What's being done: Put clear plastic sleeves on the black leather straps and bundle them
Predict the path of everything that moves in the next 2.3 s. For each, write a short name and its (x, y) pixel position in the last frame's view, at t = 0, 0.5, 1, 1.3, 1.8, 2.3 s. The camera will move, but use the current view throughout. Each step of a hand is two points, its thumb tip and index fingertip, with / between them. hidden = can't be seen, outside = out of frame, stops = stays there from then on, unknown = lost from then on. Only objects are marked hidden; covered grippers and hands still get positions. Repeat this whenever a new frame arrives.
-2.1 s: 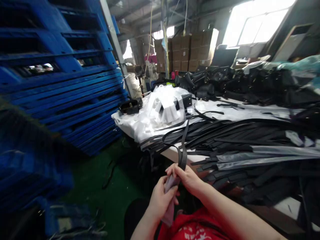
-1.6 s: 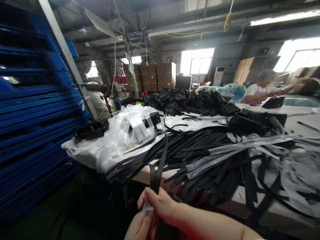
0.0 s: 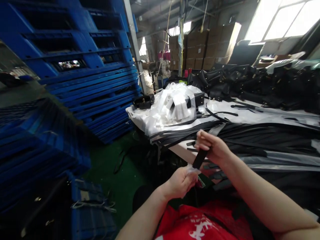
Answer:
pair of black leather straps: (200, 159) (201, 157) (202, 148) (207, 144) (218, 129) (213, 130)
clear plastic sleeve: (192, 173) (189, 184) (187, 182) (195, 177) (202, 165) (200, 174)
left hand: (196, 171)/(194, 184) (194, 175)/(194, 189) (197, 159)/(197, 170) (199, 159)/(203, 167) (206, 151)/(207, 159) (219, 118)/(219, 130)
right hand: (200, 131)/(200, 136) (203, 125)/(201, 131) (204, 121)/(196, 126) (217, 101)/(205, 114) (232, 73)/(217, 90) (227, 67)/(217, 89)

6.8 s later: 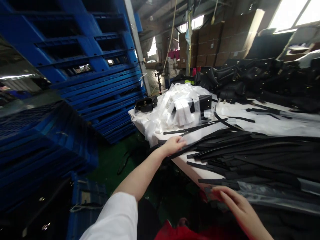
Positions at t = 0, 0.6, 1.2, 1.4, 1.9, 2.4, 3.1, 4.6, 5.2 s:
clear plastic sleeve: hidden (188, 194) (188, 193) (189, 195) (188, 209) (197, 225) (185, 213) (188, 220) (183, 217)
left hand: (187, 144)/(184, 146) (183, 180)/(190, 190) (180, 204)/(184, 222) (181, 221)/(176, 227) (179, 187)/(194, 212) (191, 199)/(184, 233) (195, 220)/(185, 198) (175, 200)/(182, 206) (190, 208)/(186, 211)
right hand: (221, 197)/(214, 192) (182, 198)/(177, 202) (193, 186)/(185, 176) (198, 167)/(192, 163) (180, 222)/(176, 229) (183, 226)/outside outside/(179, 218) (193, 211)/(194, 212) (184, 217)/(186, 218)

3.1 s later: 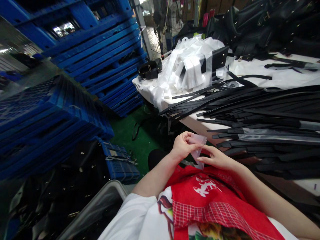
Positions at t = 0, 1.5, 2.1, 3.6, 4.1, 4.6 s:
clear plastic sleeve: (197, 147) (200, 149) (195, 149) (165, 144) (175, 147) (189, 151)
pair of black leather straps: hidden hidden hidden (201, 108) (209, 112) (237, 113)
left hand: (206, 147)/(196, 139) (189, 139)/(195, 142) (202, 142)/(198, 144) (163, 139)/(164, 142) (172, 139)/(173, 142) (189, 153)/(192, 153)
right hand: (197, 160)/(191, 152) (204, 143)/(203, 146) (196, 149)/(197, 151) (173, 116)/(174, 118) (164, 127)/(157, 127) (213, 127)/(211, 129)

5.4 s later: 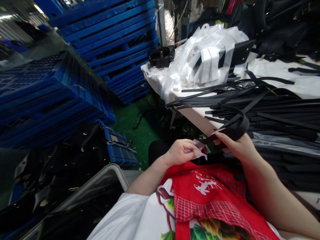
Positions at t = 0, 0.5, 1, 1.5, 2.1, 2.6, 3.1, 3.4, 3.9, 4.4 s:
clear plastic sleeve: (199, 151) (193, 153) (196, 156) (197, 156) (200, 158) (200, 157) (204, 157) (202, 146) (193, 146) (196, 155)
pair of black leather straps: (241, 120) (265, 126) (252, 126) (237, 122) (262, 124) (263, 124) (241, 125) (230, 115) (215, 110) (229, 118)
left hand: (198, 154)/(203, 154) (200, 154)/(195, 154) (205, 155)/(199, 158) (206, 150)/(202, 155) (210, 155)/(207, 160) (209, 155)/(205, 161) (212, 153)/(210, 158) (206, 145)/(205, 150) (203, 142)/(195, 138) (207, 150)/(202, 156)
right hand: (215, 135)/(214, 137) (246, 136)/(223, 142) (219, 139)/(213, 143) (232, 128)/(215, 140) (242, 134)/(226, 140) (238, 135)/(224, 141) (232, 148)/(214, 147) (210, 140)/(207, 148) (201, 135)/(195, 133) (220, 129)/(216, 121)

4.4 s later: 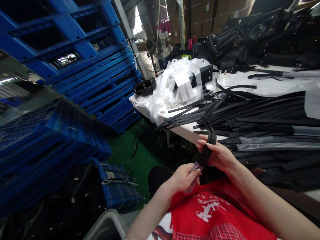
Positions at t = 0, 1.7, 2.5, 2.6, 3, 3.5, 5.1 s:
clear plastic sleeve: (193, 177) (208, 179) (214, 189) (218, 184) (304, 197) outside outside
pair of black leather straps: (211, 132) (223, 137) (285, 139) (301, 137) outside outside outside
left hand: (201, 169)/(200, 177) (218, 183)/(212, 193) (254, 174)/(247, 181) (260, 164)/(256, 178) outside outside outside
right hand: (206, 144)/(202, 137) (222, 150)/(215, 152) (284, 128)/(274, 127) (302, 127)/(287, 125) outside outside outside

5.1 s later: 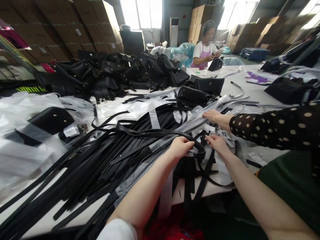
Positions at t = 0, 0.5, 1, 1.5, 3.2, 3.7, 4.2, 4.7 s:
clear plastic sleeve: (167, 190) (161, 150) (154, 155) (148, 205) outside outside outside outside
pair of black leather straps: (167, 133) (173, 98) (158, 104) (155, 127) (131, 191) (136, 175) (108, 186) (68, 201)
small metal thread snips: hidden hidden hidden (226, 138) (153, 215) (227, 132) hidden hidden
left hand: (195, 144)/(192, 149) (189, 112)/(186, 114) (169, 109)/(163, 111) (169, 150)/(161, 153) (148, 237)/outside (155, 222)/(151, 227) unknown
right hand: (206, 136)/(206, 140) (222, 121)/(220, 124) unknown

